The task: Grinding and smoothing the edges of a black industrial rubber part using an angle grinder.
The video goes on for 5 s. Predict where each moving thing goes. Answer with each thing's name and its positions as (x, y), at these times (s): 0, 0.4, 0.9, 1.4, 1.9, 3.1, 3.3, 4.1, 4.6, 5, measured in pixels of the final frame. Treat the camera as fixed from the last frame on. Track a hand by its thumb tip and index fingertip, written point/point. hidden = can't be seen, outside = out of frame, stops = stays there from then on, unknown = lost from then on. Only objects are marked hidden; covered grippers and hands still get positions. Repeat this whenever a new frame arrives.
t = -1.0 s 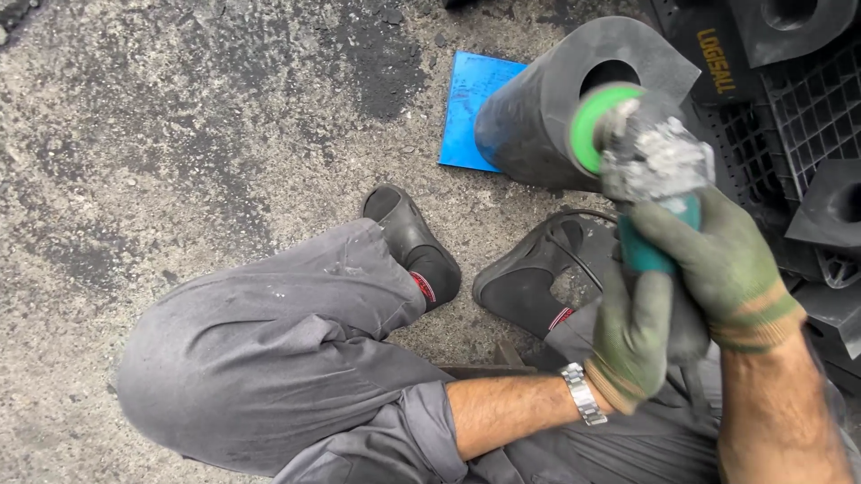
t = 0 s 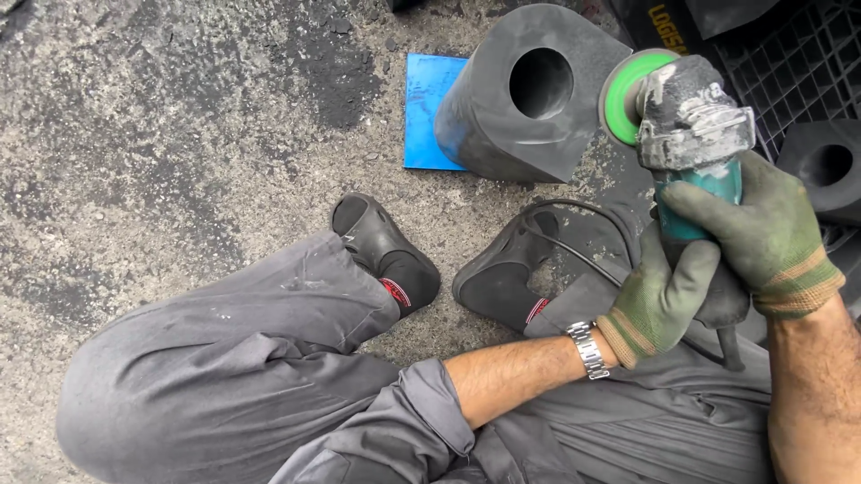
teal angle grinder with green disc: (696, 168) (676, 175) (685, 177) (660, 191) (629, 177) (657, 187) (658, 193) (673, 183) (665, 185) (654, 200)
left hand: (712, 253)/(672, 221) (689, 257)/(663, 224) (686, 265)/(669, 239) (676, 267)/(662, 241) (656, 259)/(642, 222) (669, 270)/(647, 252) (664, 274)/(646, 245) (687, 264)/(659, 234) (674, 272)/(653, 242) (669, 279)/(650, 245)
right hand: (674, 196)/(696, 175) (649, 204)/(672, 178) (653, 211)/(675, 181) (638, 212)/(658, 181) (618, 208)/(636, 180) (634, 214)/(647, 188) (631, 230)/(640, 199) (657, 209)/(672, 181) (640, 220)/(657, 185) (632, 226)/(654, 190)

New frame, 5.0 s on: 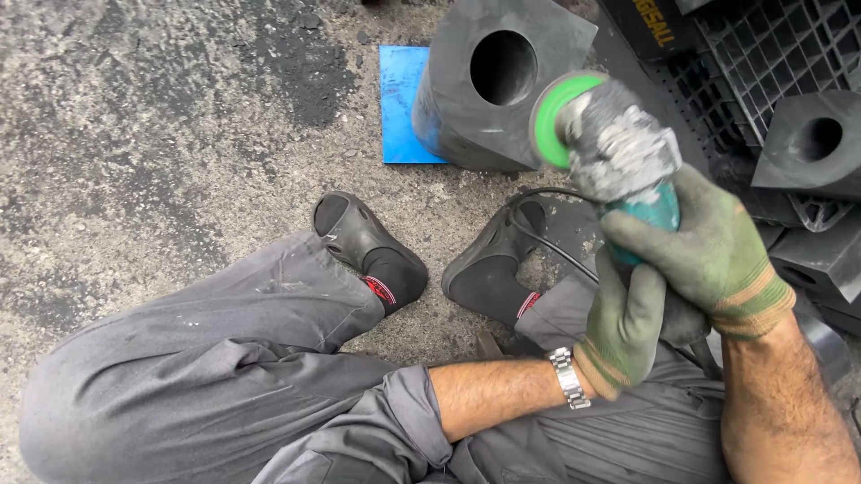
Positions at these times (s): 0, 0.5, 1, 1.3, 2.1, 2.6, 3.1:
teal angle grinder with green disc: (635, 191) (610, 198) (641, 186) (608, 193) (609, 188) (635, 176) (638, 188)
left hand: (652, 271)/(635, 235) (632, 278)/(616, 232) (650, 270)/(636, 235) (629, 272)/(627, 231) (620, 268)/(620, 231) (639, 261)/(635, 228) (640, 267)/(633, 239)
right hand: (612, 219)/(635, 180) (595, 237)/(615, 197) (609, 218)/(628, 190) (590, 231)/(603, 189) (588, 224)/(608, 193) (606, 209)/(628, 184) (609, 216)/(626, 191)

